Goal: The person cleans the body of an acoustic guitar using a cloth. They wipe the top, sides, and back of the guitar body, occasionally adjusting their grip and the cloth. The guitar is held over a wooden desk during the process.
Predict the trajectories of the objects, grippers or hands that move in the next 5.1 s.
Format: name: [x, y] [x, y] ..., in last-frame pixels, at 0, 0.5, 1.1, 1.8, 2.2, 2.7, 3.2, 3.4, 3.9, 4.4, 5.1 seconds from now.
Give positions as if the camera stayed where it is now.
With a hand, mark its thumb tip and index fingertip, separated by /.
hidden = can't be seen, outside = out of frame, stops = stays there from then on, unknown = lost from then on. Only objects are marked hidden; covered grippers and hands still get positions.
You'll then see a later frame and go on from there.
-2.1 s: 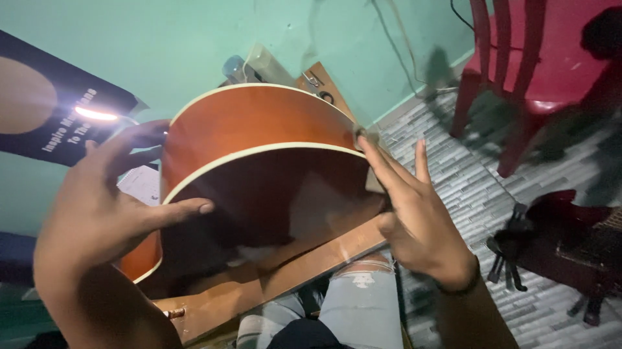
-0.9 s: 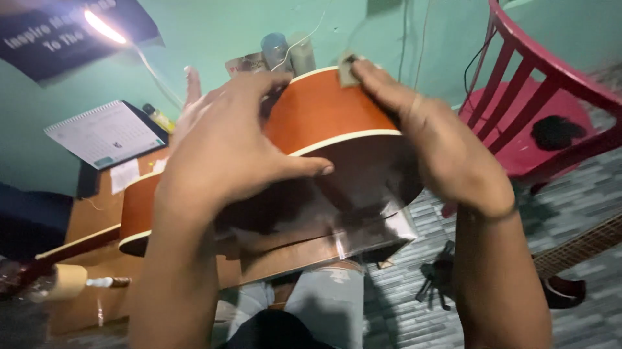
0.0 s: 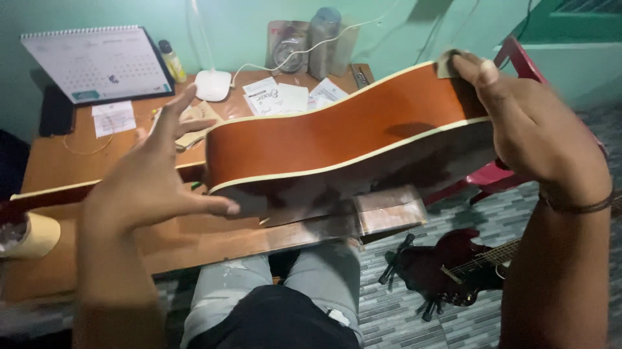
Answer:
brown acoustic guitar: [335, 160] [325, 156] [311, 160] [324, 149] [300, 151] [306, 160] [282, 172] [279, 172] [290, 168] [295, 171] [290, 164]
tan wiping cloth: [449, 64] [427, 102] [358, 118] [257, 113] [225, 139] [168, 148] [202, 165] [202, 189] [177, 191] [184, 186] [187, 172]
left hand: [238, 213]/[195, 86] [238, 203]/[218, 123] [235, 205]/[215, 125] [240, 207]/[216, 122] [247, 204]/[177, 108] [217, 210]/[170, 137] [198, 211]/[161, 160] [195, 217]/[161, 159] [196, 216]/[169, 161] [191, 215]/[172, 161] [171, 213]/[162, 156]
right hand: [480, 69]/[453, 58] [384, 162]/[415, 106] [298, 183]/[357, 128] [213, 164]/[262, 110] [216, 208]/[236, 132] [156, 241]/[158, 152] [164, 240]/[181, 164] [187, 274]/[178, 201] [172, 273]/[141, 192] [185, 267]/[141, 189] [181, 232]/[164, 166]

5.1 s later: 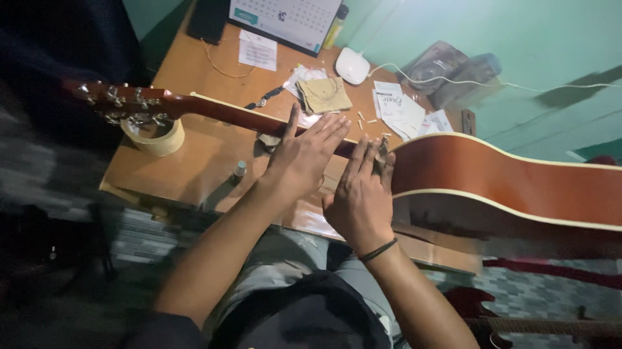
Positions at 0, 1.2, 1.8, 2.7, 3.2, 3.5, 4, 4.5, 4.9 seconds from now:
brown acoustic guitar: [496, 194] [449, 192] [441, 187] [479, 193] [494, 194] [495, 198] [492, 196] [500, 193] [500, 191]
tan wiping cloth: [380, 152] [285, 129] [229, 107] [321, 134] [380, 163] [383, 165] [384, 186] [375, 167] [369, 179]
left hand: [320, 176]/[349, 124] [181, 117]/[185, 76] [153, 127]/[118, 72] [159, 130]/[125, 75] [158, 132]/[124, 75] [157, 133]/[124, 75] [151, 136]/[120, 76] [150, 133]/[119, 73] [156, 132]/[118, 71]
right hand: [335, 199]/[364, 137] [265, 166]/[262, 115] [196, 154]/[195, 98] [259, 172]/[308, 117] [312, 217]/[342, 159] [321, 220]/[359, 165] [347, 245]/[383, 195] [338, 218]/[372, 165] [340, 216]/[371, 163]

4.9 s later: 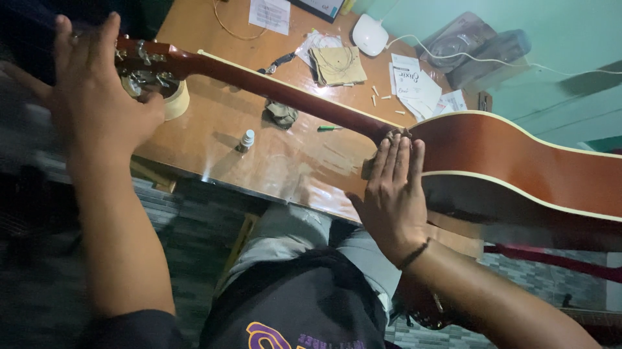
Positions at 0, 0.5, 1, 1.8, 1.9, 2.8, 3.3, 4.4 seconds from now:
brown acoustic guitar: [520, 176] [554, 198] [552, 184] [558, 193] [560, 194] [591, 199] [544, 192] [532, 189]
tan wiping cloth: [379, 157] [429, 173] [527, 184] outside outside [563, 178] [565, 177] outside
left hand: [156, 90]/[113, 17] [223, 98]/[183, 20] [466, 193]/[463, 105] [457, 187]/[462, 111] [455, 187]/[461, 109] [458, 186]/[465, 112] [456, 188]/[457, 112] [452, 188]/[446, 115]
right hand: [346, 193]/[384, 140] [413, 210]/[441, 155] [463, 230]/[547, 186] [576, 244]/[617, 184] [609, 237]/outside [477, 216]/[541, 169] [510, 204]/[568, 168] outside

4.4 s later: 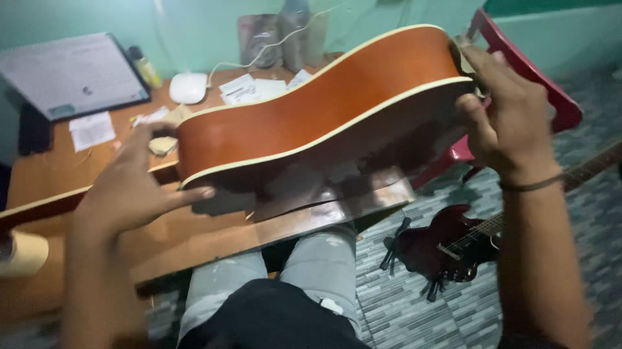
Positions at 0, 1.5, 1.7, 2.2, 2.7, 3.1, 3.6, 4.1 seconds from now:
brown acoustic guitar: [316, 136] [415, 123] [410, 120] [409, 127] [438, 134] [438, 136] [429, 139] [408, 138]
tan wiping cloth: [466, 60] [488, 69] [517, 85] [499, 86] [496, 99] [517, 131] [435, 135] [506, 161]
left hand: [212, 194]/[176, 137] [408, 126]/[387, 47] [407, 126]/[382, 51] [404, 127]/[395, 62] [474, 107]/[440, 33] [462, 118]/[439, 56] [449, 119]/[428, 59] [428, 117]/[409, 53]
right hand: [462, 101]/[460, 44] [505, 91]/[470, 60] [515, 150]/[491, 82] [500, 128]/[474, 71] [512, 121]/[471, 134] [517, 177]/[496, 117] [464, 154]/[418, 141] [525, 203]/[482, 145]

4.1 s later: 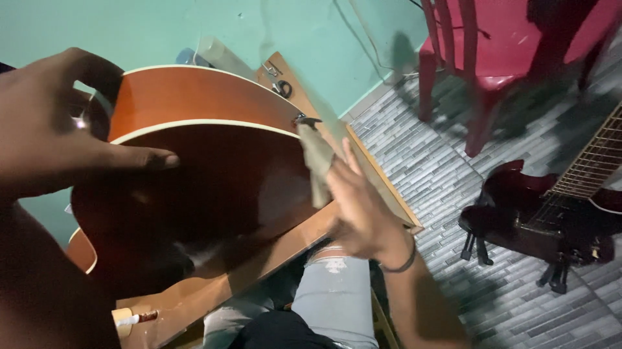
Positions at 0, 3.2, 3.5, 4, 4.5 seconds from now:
brown acoustic guitar: [194, 184] hidden [241, 172] [249, 173] [241, 177]
tan wiping cloth: [316, 160] hidden [328, 136] [206, 76] [114, 141]
right hand: [332, 234]/[300, 139] [351, 134]/[324, 136] [324, 154]/[307, 131] [88, 91]/[160, 73] [44, 256]/[67, 176]

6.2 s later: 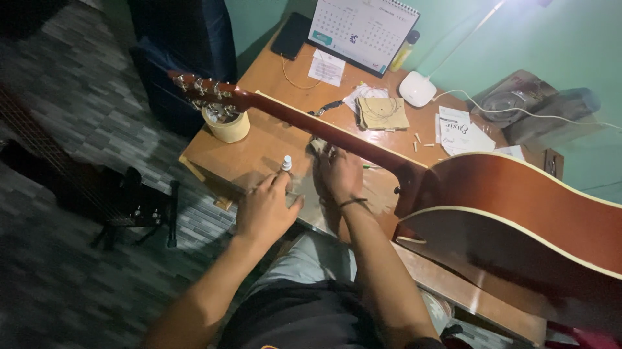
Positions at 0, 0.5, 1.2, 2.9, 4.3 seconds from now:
brown acoustic guitar: [520, 228] [520, 228] [520, 228] [520, 228] [568, 244]
tan wiping cloth: [249, 184] [282, 187] stops
crumpled grey-green cloth: [319, 147] [367, 223] [458, 291] outside [458, 165]
left hand: [302, 198]/[288, 190] [364, 226]/[358, 223] [470, 289]/[460, 277] [599, 134]/[594, 157] [380, 198]/[389, 144]
right hand: [324, 154]/[331, 148] [357, 237]/[372, 240] [456, 292]/[485, 273] outside [363, 230]/[408, 175]

